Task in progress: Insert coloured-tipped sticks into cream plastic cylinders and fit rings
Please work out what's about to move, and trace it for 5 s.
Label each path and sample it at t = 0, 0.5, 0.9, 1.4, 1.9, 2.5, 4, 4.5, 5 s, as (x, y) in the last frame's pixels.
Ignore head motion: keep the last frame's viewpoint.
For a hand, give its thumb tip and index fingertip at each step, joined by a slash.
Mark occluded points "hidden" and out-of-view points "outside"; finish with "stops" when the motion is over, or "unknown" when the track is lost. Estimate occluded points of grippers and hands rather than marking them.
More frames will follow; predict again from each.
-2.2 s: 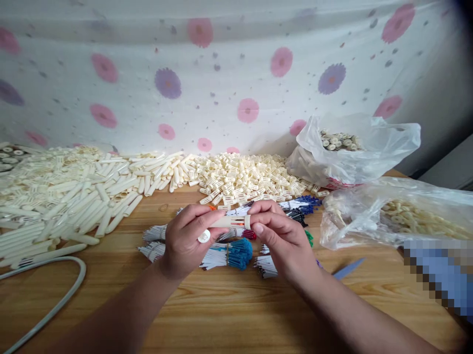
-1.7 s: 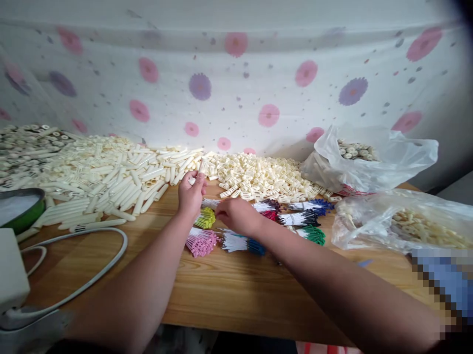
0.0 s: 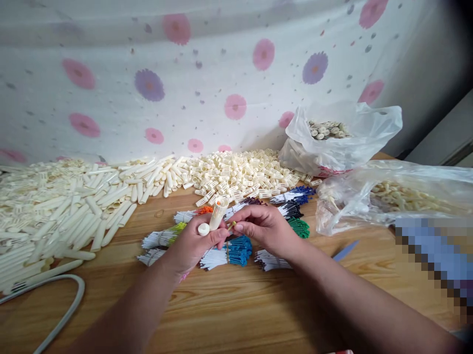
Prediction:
slotted cream plastic cylinder: (217, 214) (215, 224) (221, 236) (223, 230) (221, 223) (222, 220) (176, 192) (226, 218) (217, 214)
round-ended cream plastic piece: (203, 229) (200, 233) (198, 236) (198, 233) (195, 231) (199, 236) (165, 204) (204, 227) (200, 226)
yellow-tipped stick: (227, 228) (256, 217) (258, 245) (249, 233) (233, 225) hidden hidden hidden hidden
left hand: (228, 230)/(224, 233) (225, 233)/(226, 224) (226, 237)/(234, 226) (220, 235)/(231, 218) (219, 229)/(226, 210) (222, 224)/(221, 209) (175, 193)/(181, 200) (230, 231)/(229, 230) (228, 224)/(223, 231)
right hand: (234, 230)/(232, 227) (273, 223)/(269, 226) (273, 256)/(263, 274) (262, 237)/(253, 244) (248, 230)/(238, 230) (245, 222)/(240, 225) (201, 243)/(203, 244) (239, 223)/(237, 225) (238, 218)/(234, 216)

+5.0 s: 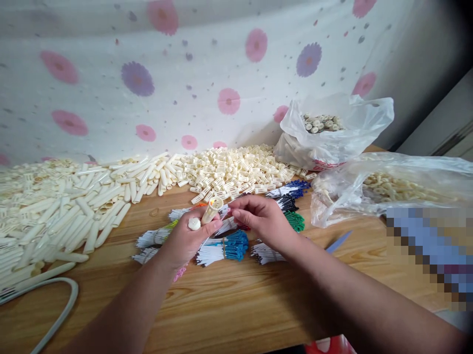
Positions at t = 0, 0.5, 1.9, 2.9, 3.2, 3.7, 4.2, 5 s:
slotted cream plastic cylinder: (211, 210) (213, 227) (218, 219) (235, 236) (231, 242) (226, 232) (221, 221) (208, 212)
round-ended cream plastic piece: (194, 223) (196, 232) (191, 241) (207, 230) (204, 232) (200, 232) (195, 232) (185, 227)
pink-tipped stick: (223, 215) (255, 230) hidden hidden hidden hidden hidden hidden
light blue-tipped stick: hidden hidden hidden hidden hidden (243, 214) (234, 221) (275, 196)
left hand: (223, 220)/(218, 227) (221, 227)/(220, 226) (215, 224)/(216, 206) (225, 233)/(229, 255) (222, 236)/(225, 260) unknown
right hand: (232, 214)/(229, 212) (290, 240)/(291, 250) (240, 221)/(236, 224) (237, 236)/(237, 240) (243, 236)/(240, 238) (264, 205)/(260, 210) (240, 222)/(234, 222) (295, 202)/(298, 201)

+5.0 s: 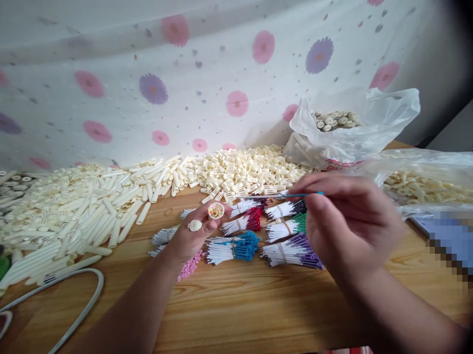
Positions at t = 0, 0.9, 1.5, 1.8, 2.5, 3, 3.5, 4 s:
slotted cream plastic cylinder: (216, 211) (227, 219) (228, 213) (226, 210) (226, 209) (227, 209) (244, 217) (240, 214)
round-ended cream plastic piece: (194, 225) (199, 227) (203, 235) (202, 233) (203, 233) (207, 220) (218, 226) (212, 225)
light blue-tipped stick: (281, 196) (239, 215) (234, 213) (231, 210) (232, 210) hidden hidden hidden
left hand: (215, 223)/(227, 212) (223, 219)/(234, 209) (222, 216)/(227, 206) (218, 214)/(223, 203) (217, 214)/(222, 202) (225, 212)/(232, 212) (240, 219)/(245, 221) (231, 222)/(239, 229)
right hand: (301, 202)/(304, 201) (253, 221)/(243, 221) (249, 216)/(244, 219) (248, 214)/(238, 215) (247, 216)/(237, 216) (259, 213)/(257, 217) (268, 205)/(263, 207) (250, 221)/(249, 230)

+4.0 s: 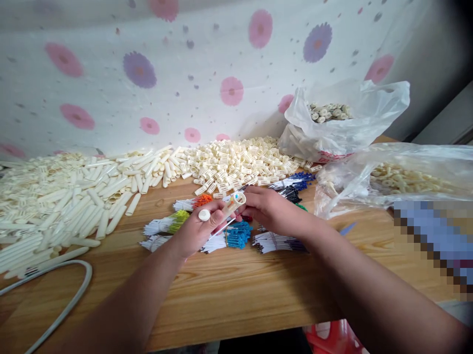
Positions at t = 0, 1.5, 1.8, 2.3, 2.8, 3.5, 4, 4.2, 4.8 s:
slotted cream plastic cylinder: (233, 204) (218, 211) (221, 216) (223, 212) (223, 205) (222, 193) (234, 198) (232, 197) (219, 200)
round-ended cream plastic piece: (204, 214) (190, 215) (193, 216) (191, 216) (195, 224) (198, 208) (211, 207) (210, 206) (195, 209)
red-tipped stick: (224, 226) (283, 204) (260, 214) (234, 207) (227, 206) hidden hidden hidden hidden
dark maroon-tipped stick: hidden hidden hidden hidden hidden hidden hidden (252, 186) (237, 194)
left hand: (224, 211)/(232, 218) (212, 211)/(223, 204) (216, 213)/(228, 207) (215, 210)/(227, 201) (216, 209)/(224, 195) (216, 199)/(220, 196) (229, 199)/(233, 197) (226, 198)/(229, 194) (213, 204)/(227, 213)
right hand: (243, 211)/(241, 219) (310, 208)/(310, 209) (270, 223)/(256, 235) (246, 212)/(236, 213) (242, 205)/(240, 211) (258, 186)/(254, 190) (254, 191)/(253, 194) (265, 184)/(262, 188) (252, 192)/(243, 185)

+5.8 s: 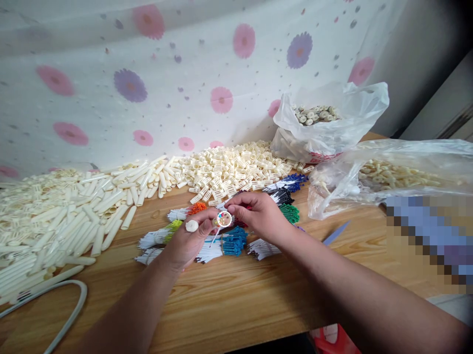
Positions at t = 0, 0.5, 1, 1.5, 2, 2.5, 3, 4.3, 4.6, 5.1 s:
slotted cream plastic cylinder: (222, 219) (213, 222) (216, 220) (215, 213) (212, 210) (229, 218) (289, 233) (237, 218) (235, 217) (237, 221)
round-ended cream plastic piece: (192, 226) (185, 224) (183, 223) (185, 235) (184, 238) (199, 231) (258, 240) (216, 224) stops
dark maroon-tipped stick: (217, 234) (235, 220) (222, 213) (219, 213) (216, 210) hidden hidden hidden hidden hidden
left hand: (213, 221)/(225, 222) (210, 221)/(217, 216) (205, 218)/(219, 210) (206, 217)/(214, 203) (204, 215)/(208, 203) (220, 221)/(225, 212) (282, 238)/(291, 249) (232, 218)/(252, 227) (232, 217)/(252, 223) (234, 222)/(254, 229)
right hand: (229, 207)/(226, 212) (271, 229)/(250, 239) (235, 221)/(220, 218) (232, 213)/(231, 220) (234, 209)/(225, 210) (290, 224)/(288, 231) (283, 229)/(283, 230) (264, 207)/(260, 202) (260, 208)/(255, 202) (262, 215)/(261, 215)

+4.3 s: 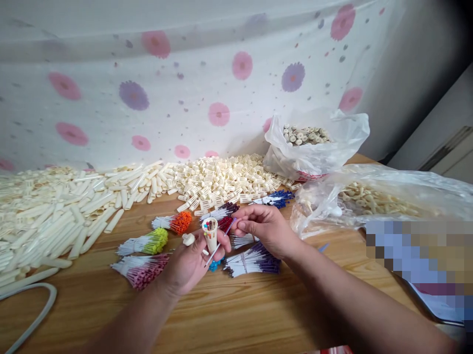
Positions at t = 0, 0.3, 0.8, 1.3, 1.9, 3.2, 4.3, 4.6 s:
slotted cream plastic cylinder: (211, 234) (209, 233) (209, 238) (220, 245) (222, 242) (216, 229) (245, 229) (260, 221)
round-ended cream plastic piece: (188, 239) (188, 239) (189, 242) (191, 246) (190, 245) (188, 260) (215, 246) (236, 232)
purple-tipped stick: (220, 243) (219, 243) (219, 251) (226, 249) (239, 246) (221, 229) hidden hidden
left hand: (205, 234)/(225, 244) (205, 233)/(226, 240) (205, 238)/(226, 247) (214, 245)/(224, 239) (215, 244)/(225, 233) (207, 236)/(214, 221) (238, 236)/(241, 233) (255, 226)/(253, 240)
right hand: (237, 226)/(236, 219) (233, 226)/(232, 219) (233, 233)/(235, 233) unknown

